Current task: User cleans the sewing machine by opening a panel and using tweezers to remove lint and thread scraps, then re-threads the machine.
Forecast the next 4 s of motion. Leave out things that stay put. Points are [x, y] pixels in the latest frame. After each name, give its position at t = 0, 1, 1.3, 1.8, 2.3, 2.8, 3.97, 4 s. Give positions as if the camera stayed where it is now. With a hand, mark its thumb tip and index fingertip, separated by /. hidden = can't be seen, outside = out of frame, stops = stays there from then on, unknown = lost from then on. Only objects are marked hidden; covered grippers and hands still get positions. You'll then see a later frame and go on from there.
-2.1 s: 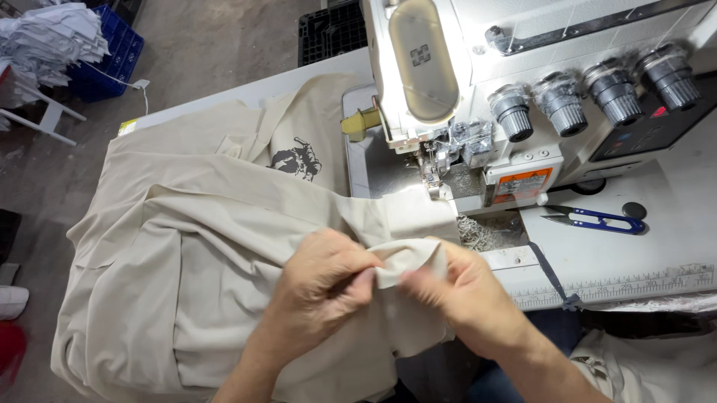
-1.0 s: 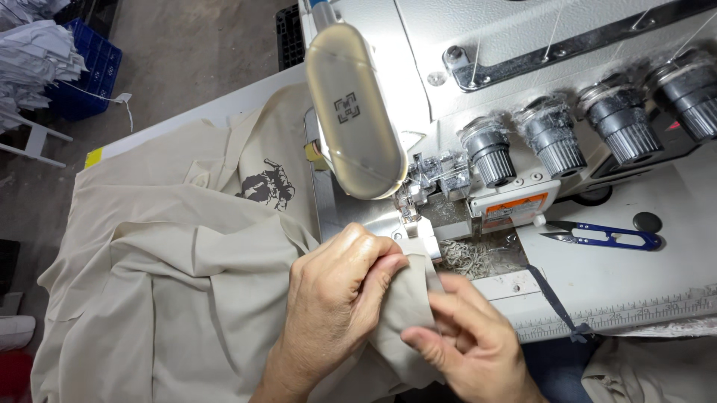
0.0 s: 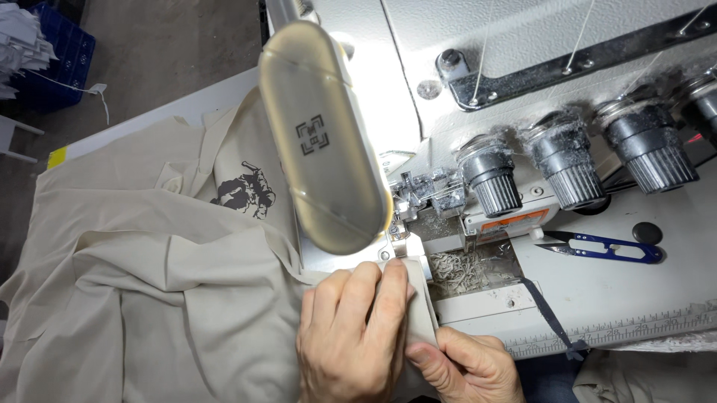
beige T-shirt: [213, 319] [216, 313] [218, 311] [226, 322] [242, 333] [241, 336] [228, 313] [228, 312]
left hand: [410, 294]/[397, 267] [386, 256]/[376, 213] [424, 369]/[414, 297] [427, 398]/[427, 367] outside/[441, 390] outside/[444, 398] [395, 352]/[407, 320] [396, 347]/[407, 315]
right hand: [414, 353]/[459, 378] [404, 313]/[444, 344] [409, 352]/[448, 374] [427, 384]/[420, 362] [438, 399]/outside outside [430, 346]/[432, 374] [429, 341]/[431, 369]

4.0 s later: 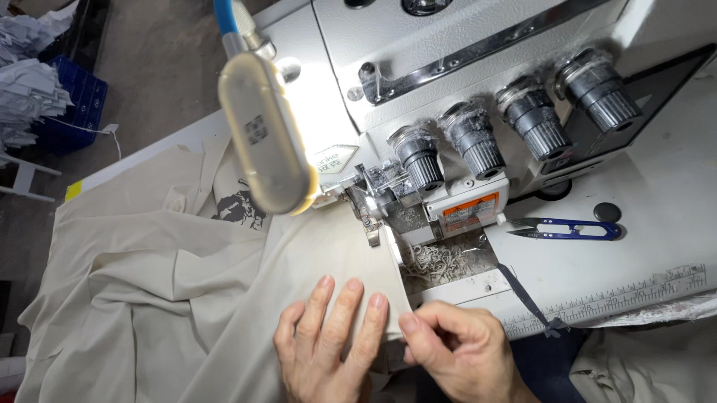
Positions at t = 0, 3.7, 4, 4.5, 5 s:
beige T-shirt: [230, 319] hidden [173, 197] [223, 303] [206, 332]

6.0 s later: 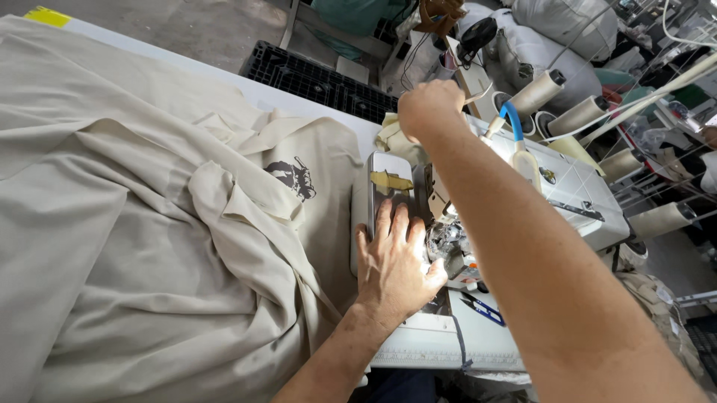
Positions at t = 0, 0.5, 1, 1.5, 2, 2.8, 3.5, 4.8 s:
metal tweezers: [477, 96] [474, 98] [531, 312] [511, 346] [506, 356] [487, 271] [459, 275] [520, 227]
metal presser foot arm: hidden [383, 194] [370, 199] [363, 201] [359, 200] [354, 195] stops
white sewing thread: hidden hidden hidden hidden [449, 277] [454, 257] [451, 252] [469, 270]
left hand: [438, 263]/[421, 225] [363, 216]/[364, 162] [431, 226]/[419, 170] [449, 229]/[419, 169] [435, 230]/[427, 181] [435, 253]/[439, 209] [455, 240]/[451, 230] [457, 331]/[472, 340]
right hand: [416, 116]/[421, 120] [413, 113]/[416, 119] [507, 319]/[469, 278] [497, 347]/[477, 334] [499, 346]/[479, 335] [466, 263]/[478, 290] [453, 262]/[447, 259] [521, 226]/[541, 244]

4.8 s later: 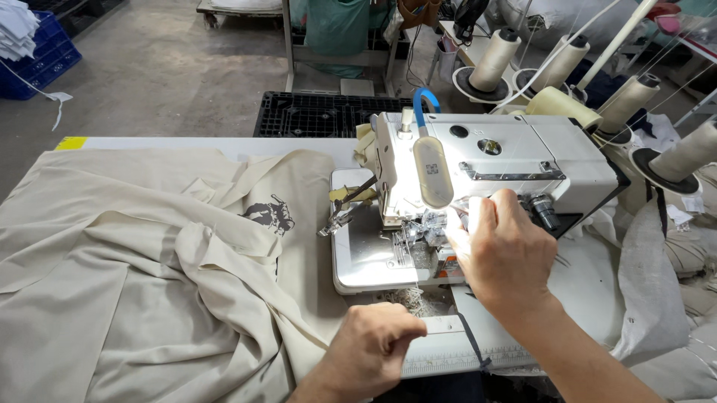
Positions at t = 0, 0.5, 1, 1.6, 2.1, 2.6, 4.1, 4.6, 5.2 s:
metal tweezers: [460, 210] [448, 289] [478, 312] [491, 296] [485, 302] [480, 306] [478, 274] [475, 307] [468, 333]
hinged front cover with orange label: [450, 264] [450, 264] [450, 264] [450, 264] [450, 264] [450, 264] [462, 264] [451, 296] [433, 311]
white sewing thread: [412, 269] [414, 290] [423, 269] [428, 261] [422, 260] [423, 265] [416, 248] [426, 295] [413, 314]
left hand: [410, 334]/[424, 341] [394, 343]/[411, 345] [359, 274]/[347, 299] [392, 233]/[401, 234] [377, 230]/[372, 248] [395, 233]/[399, 235] [404, 256]/[412, 255] [412, 262]/[419, 263] [406, 267]/[412, 260]
right hand: [465, 208]/[483, 223] [416, 282]/[415, 264] [446, 306]/[435, 304] [461, 300]/[449, 299] [454, 305]/[441, 303] [450, 307]/[437, 307] [456, 265]/[497, 269] [463, 307]/[491, 310] [466, 347]/[483, 334]

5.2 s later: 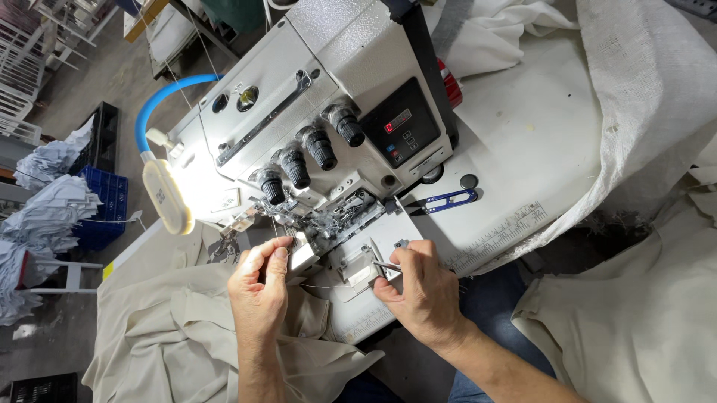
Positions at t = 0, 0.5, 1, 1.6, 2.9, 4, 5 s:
metal tweezers: [388, 266] [392, 273] [358, 254] [348, 292] [427, 213] [243, 281] [294, 307]
shiny metal cloth plate: [274, 235] [274, 235] [274, 235] [269, 263] [202, 235] [194, 244] [201, 238]
white sewing thread: [314, 285] [313, 288] [314, 252] [333, 264] hidden hidden [259, 287]
left hand: [280, 251]/[286, 238] [281, 255]/[287, 242] [338, 300]/[344, 287] [312, 269]/[287, 257] [188, 308]/[158, 304] [205, 302]/[176, 287] [182, 296]/[162, 289]
right hand: [397, 277]/[398, 260] [383, 295]/[392, 274] [323, 263]/[315, 276] [352, 283]/[344, 290] [412, 196]/[411, 198] [237, 276]/[240, 269] [280, 296]/[295, 309]

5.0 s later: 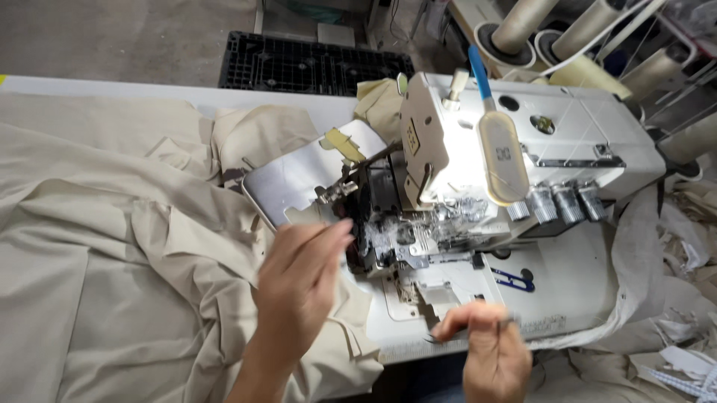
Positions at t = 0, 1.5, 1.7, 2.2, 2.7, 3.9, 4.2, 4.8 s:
metal tweezers: [482, 328] [490, 268] [468, 252] [484, 259] [501, 267] [473, 325] [555, 289] [510, 281]
white sewing thread: [409, 280] [443, 252] [438, 235] [437, 232] [450, 243] [435, 274] [441, 284] [422, 259]
left hand: [348, 244]/[346, 224] [425, 241]/[421, 251] [417, 236]/[429, 227] [414, 233]/[414, 218] [405, 214]/[400, 212] [436, 245]/[436, 250] [437, 247]/[435, 243] [418, 246]/[410, 243]
right hand: [485, 312]/[448, 325] [466, 255]/[459, 258] [443, 244]/[446, 241] [444, 248]/[451, 273] [467, 260]/[469, 272] [486, 284]/[457, 298] [548, 291]/[539, 280] [526, 277]/[486, 257]

